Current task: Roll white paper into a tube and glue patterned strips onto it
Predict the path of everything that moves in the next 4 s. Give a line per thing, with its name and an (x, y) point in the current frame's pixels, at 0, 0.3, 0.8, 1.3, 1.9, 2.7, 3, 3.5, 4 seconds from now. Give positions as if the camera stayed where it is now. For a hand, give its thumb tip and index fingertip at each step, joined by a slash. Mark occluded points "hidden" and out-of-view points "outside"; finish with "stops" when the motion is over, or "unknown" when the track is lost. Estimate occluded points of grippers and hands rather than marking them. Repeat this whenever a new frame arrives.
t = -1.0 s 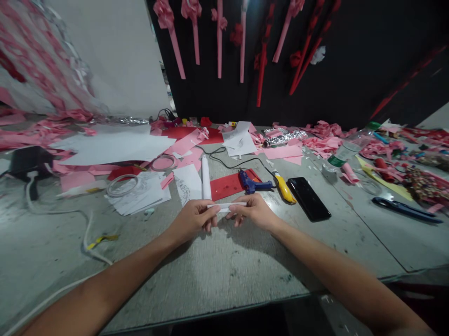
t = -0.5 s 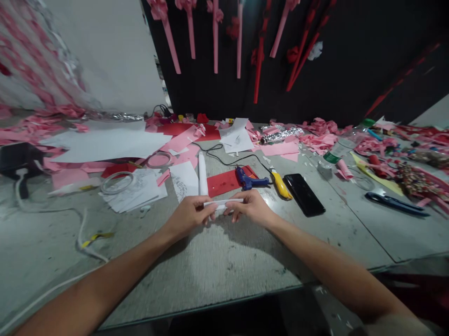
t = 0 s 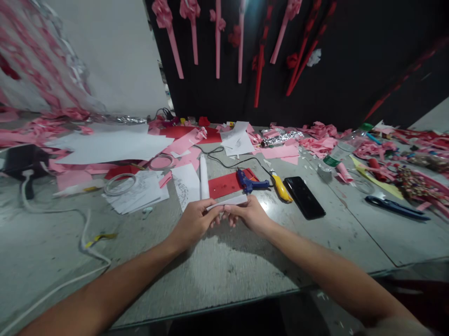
left hand: (225, 207)/(221, 219) (222, 206)/(216, 220) (220, 206)/(213, 219) (220, 205)/(215, 220) (219, 203)/(217, 215) (218, 209)/(219, 207) (218, 207)/(218, 208) (218, 205)/(219, 205) (217, 204)/(216, 207)
right hand: (223, 208)/(224, 214) (229, 201)/(229, 211) (230, 202)/(228, 205) (229, 204)/(227, 206) (229, 203)/(225, 204) (230, 203)/(226, 206) (229, 204)/(225, 208) (225, 211)/(221, 207) (228, 208)/(223, 201)

